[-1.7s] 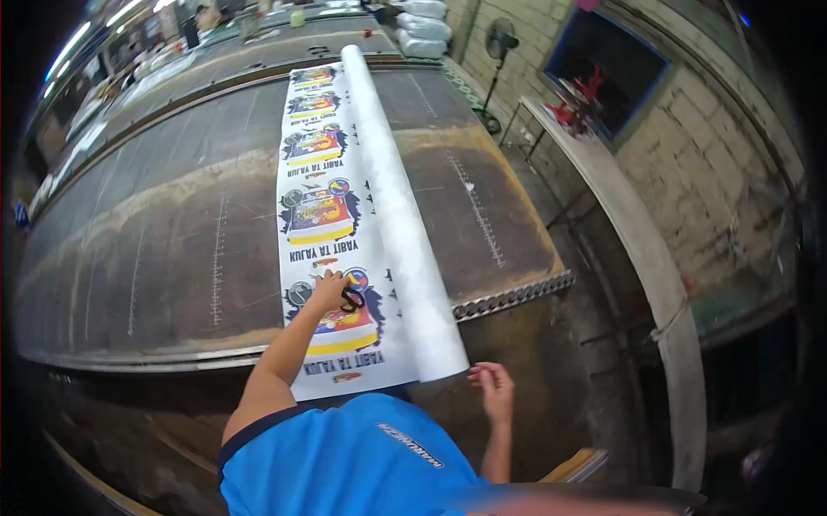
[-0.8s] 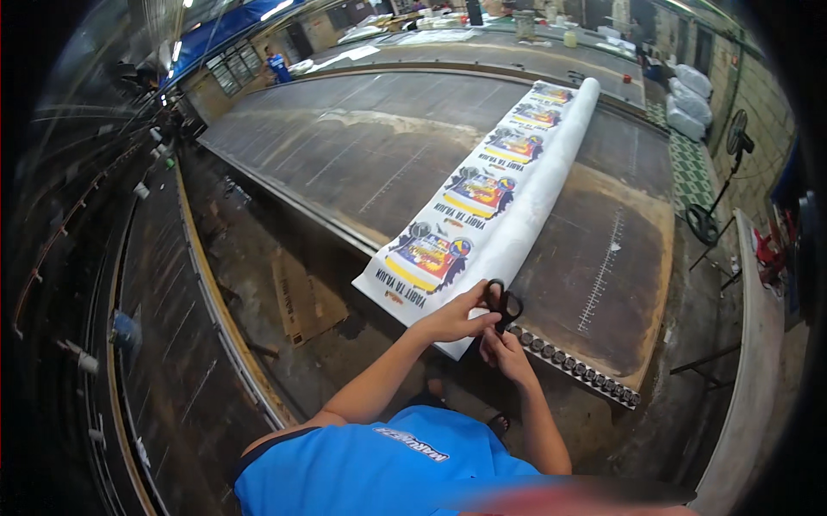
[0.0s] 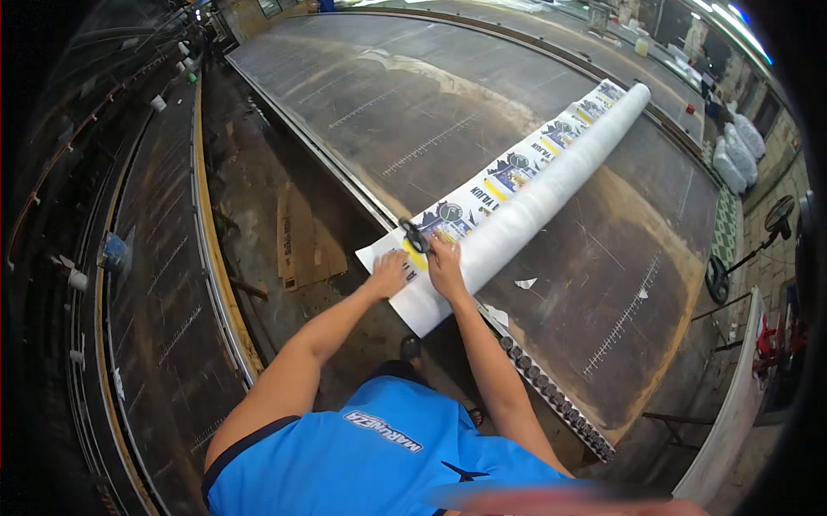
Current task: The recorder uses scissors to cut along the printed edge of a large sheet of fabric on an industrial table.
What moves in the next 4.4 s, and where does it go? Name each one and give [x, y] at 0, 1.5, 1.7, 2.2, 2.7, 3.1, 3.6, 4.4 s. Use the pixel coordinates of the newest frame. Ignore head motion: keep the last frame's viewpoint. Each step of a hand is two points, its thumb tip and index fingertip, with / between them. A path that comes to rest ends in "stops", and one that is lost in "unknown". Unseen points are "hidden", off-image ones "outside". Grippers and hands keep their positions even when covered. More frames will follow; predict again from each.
black-handled scissors: [417, 239] [315, 167] [298, 163] [279, 162] [254, 155] [249, 166] [240, 137] [226, 136]
roll of white printed fabric: [532, 206] [415, 120] [409, 119] [389, 112] [379, 107] [354, 95] [339, 87] [311, 73]
left hand: [403, 270]/[406, 255] [320, 173]/[310, 167] [307, 164]/[300, 163] [280, 163]/[279, 167] [255, 155]/[256, 159] [252, 166]/[253, 170] [242, 137]/[243, 140] [229, 136]/[231, 139]
right hand: [432, 253]/[425, 240] [375, 144]/[388, 153] [359, 138]/[382, 145] [333, 120]/[360, 124] [334, 110]/[348, 116] [314, 93]/[320, 100] [294, 91]/[310, 93] [268, 76]/[278, 79]

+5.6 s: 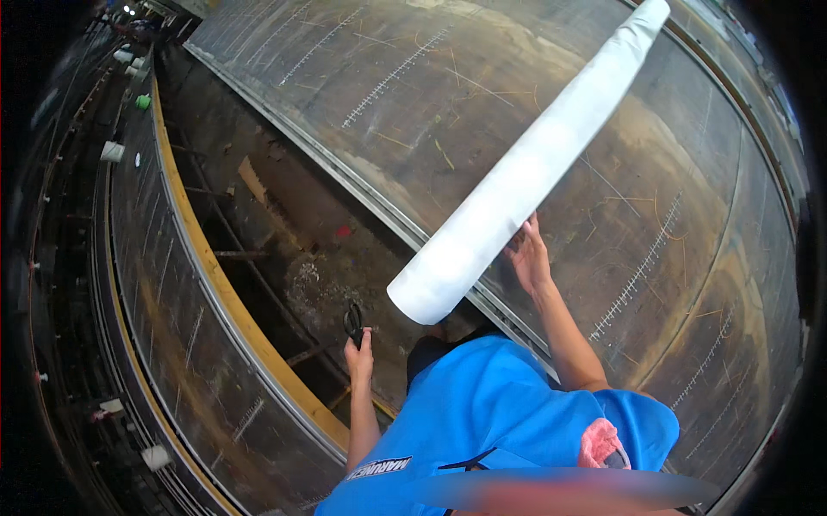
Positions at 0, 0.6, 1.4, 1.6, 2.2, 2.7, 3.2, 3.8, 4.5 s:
black-handled scissors: [354, 326] [270, 288] [258, 164] [245, 167] [226, 149] [196, 144] [195, 133] [175, 135] [167, 100]
roll of white printed fabric: [536, 168] [460, 108] [379, 90] [334, 71] [277, 53] [237, 49] [223, 49] [206, 46] [200, 36]
left hand: [366, 332]/[369, 331] [282, 287]/[285, 287] [261, 166]/[266, 168] [251, 168]/[256, 170] [228, 148]/[233, 149] [198, 141]/[202, 142] [195, 130]/[199, 131] [177, 131]/[180, 133] [168, 97]/[170, 98]
right hand: [527, 225]/[526, 209] [459, 144]/[458, 147] [384, 95]/[388, 96] [324, 77]/[352, 76] [265, 90]/[265, 79] [229, 74]/[229, 72] [220, 71]/[220, 66] [207, 72]/[206, 66] [197, 57]/[197, 54]

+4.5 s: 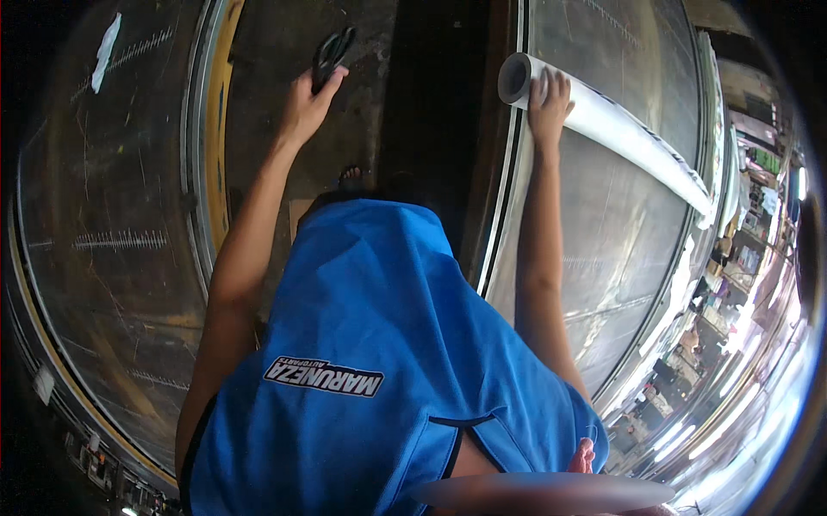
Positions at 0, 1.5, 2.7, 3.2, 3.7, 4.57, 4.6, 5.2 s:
black-handled scissors: [328, 62] hidden hidden hidden hidden outside outside outside
roll of white printed fabric: [618, 129] outside hidden hidden hidden hidden hidden hidden
right hand: [533, 81]/[547, 66] outside unknown

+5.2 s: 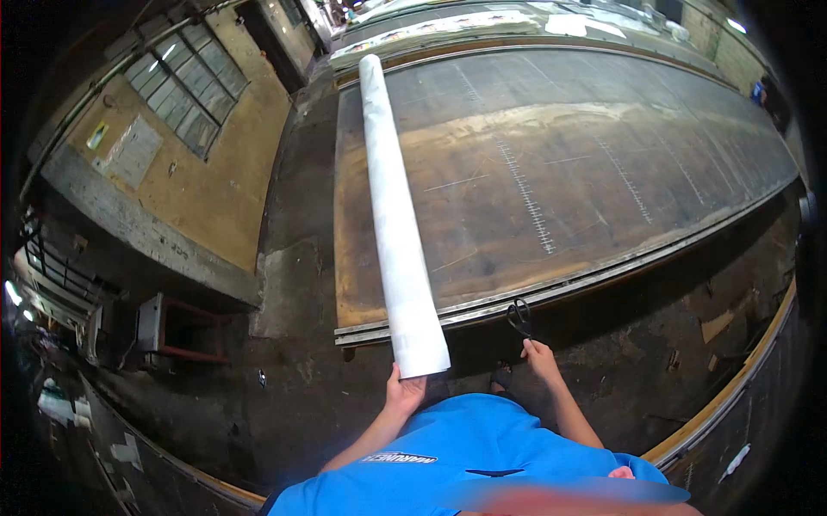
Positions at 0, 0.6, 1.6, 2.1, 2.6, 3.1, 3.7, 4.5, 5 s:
black-handled scissors: [522, 324] [396, 330] [469, 357] [522, 362] [490, 359] [506, 379] [497, 367] [613, 359] [654, 384]
roll of white printed fabric: [397, 213] [354, 232] [394, 230] [394, 230] [380, 209] [379, 205] [430, 188] [536, 165] [617, 181]
left hand: [391, 364]/[408, 357] [342, 354]/[348, 354] [476, 374]/[475, 378] [521, 377]/[531, 366] [391, 310]/[385, 291] [406, 320]/[412, 312] [465, 301]/[464, 290] [586, 280]/[578, 248] [622, 289]/[624, 263]
right hand: [526, 341]/[525, 356] [407, 354]/[411, 357] [535, 380]/[512, 388] [497, 392]/[516, 374] [478, 373]/[492, 361] [486, 393]/[500, 383] [482, 379]/[493, 368] [603, 369]/[608, 359] [646, 386]/[652, 381]

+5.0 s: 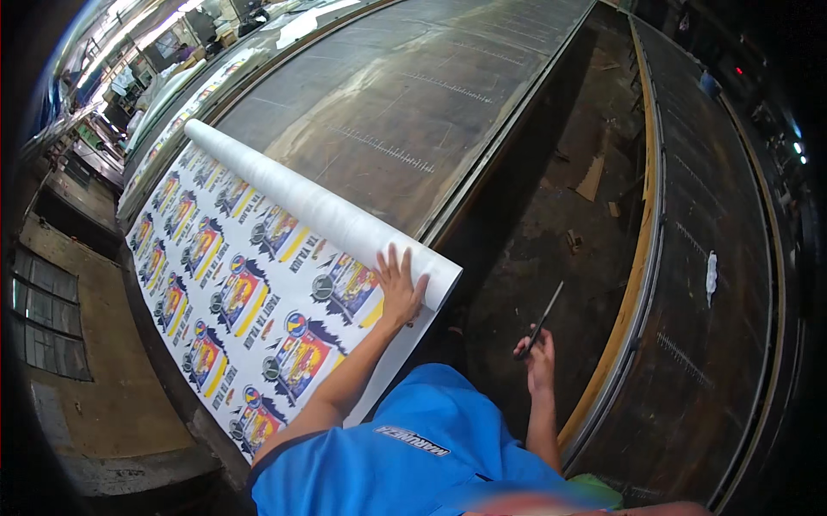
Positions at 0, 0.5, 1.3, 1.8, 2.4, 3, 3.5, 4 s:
black-handled scissors: [538, 329] [563, 236] [587, 212] [613, 132] [607, 105] [616, 87] [606, 32] [613, 37]
roll of white printed fabric: [314, 206] [391, 101] [475, 39] [506, 22] [536, 9] outside outside outside
left hand: [426, 277]/[410, 251] [520, 174]/[519, 161] [538, 108]/[531, 89] [570, 51]/[567, 50] [580, 53]/[575, 43] [585, 38]/[582, 30] [585, 20]/[583, 17] [587, 9]/[583, 6]
right hand: [529, 339]/[534, 326] [558, 252]/[561, 236] [587, 226]/[589, 215] [617, 141]/[617, 133] [612, 111]/[611, 107] [619, 90]/[619, 88] [610, 37]/[609, 33] [616, 40]/[615, 38]

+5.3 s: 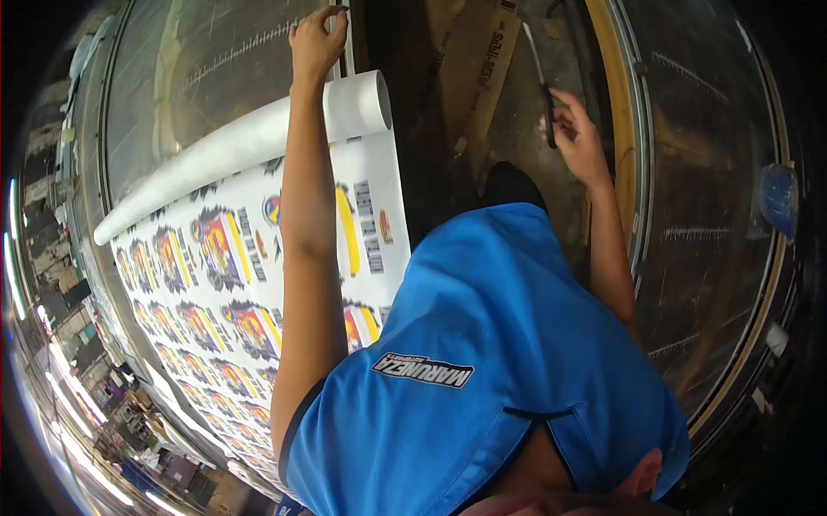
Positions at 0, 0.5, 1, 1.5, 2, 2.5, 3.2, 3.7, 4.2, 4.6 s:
black-handled scissors: [544, 90] outside outside outside hidden hidden hidden hidden hidden hidden
roll of white printed fabric: [233, 148] outside outside hidden hidden hidden hidden hidden hidden hidden
left hand: [342, 14]/[341, 9] outside outside unknown
right hand: [547, 123]/[547, 92] [525, 1]/outside outside outside unknown

